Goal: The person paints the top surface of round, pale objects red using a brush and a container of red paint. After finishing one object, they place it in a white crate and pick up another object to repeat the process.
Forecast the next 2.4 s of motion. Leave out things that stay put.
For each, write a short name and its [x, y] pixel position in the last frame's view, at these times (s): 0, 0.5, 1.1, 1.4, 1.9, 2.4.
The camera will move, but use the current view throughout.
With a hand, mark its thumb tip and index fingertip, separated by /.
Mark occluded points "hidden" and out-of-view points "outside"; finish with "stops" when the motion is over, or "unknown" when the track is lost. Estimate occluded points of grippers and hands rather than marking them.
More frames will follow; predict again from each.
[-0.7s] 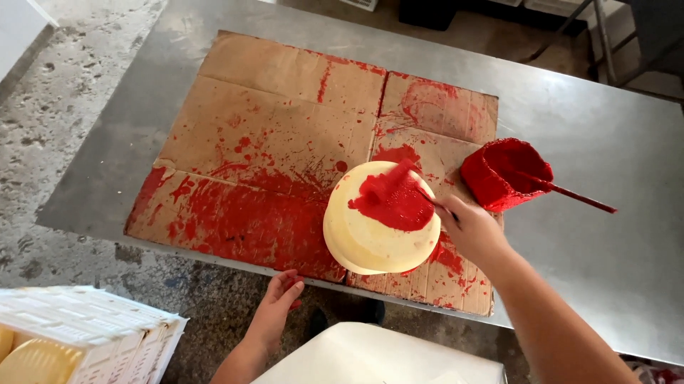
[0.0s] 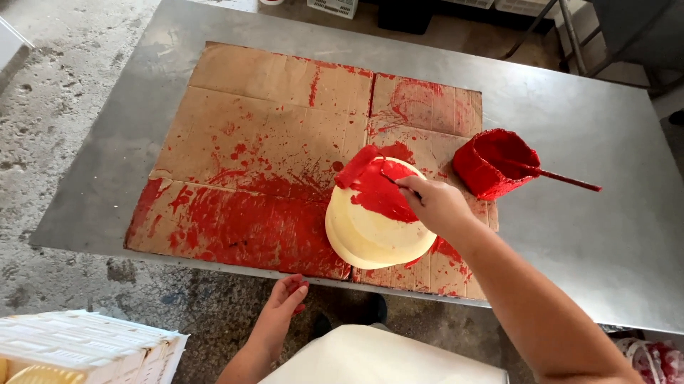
small red paint roller: [366, 167] [362, 194] [357, 208] [435, 237] [433, 195] [390, 176]
left hand: [302, 286]/[303, 279] [299, 292]/[301, 284] [314, 293]/[315, 285] [311, 295]/[312, 288] [320, 289]/[320, 282] [322, 288]/[320, 280]
right hand: [407, 193]/[402, 188] [408, 223]/[402, 212] [411, 244]/[403, 230] [473, 268]/[464, 254] [470, 217]/[463, 210] [433, 193]/[425, 186]

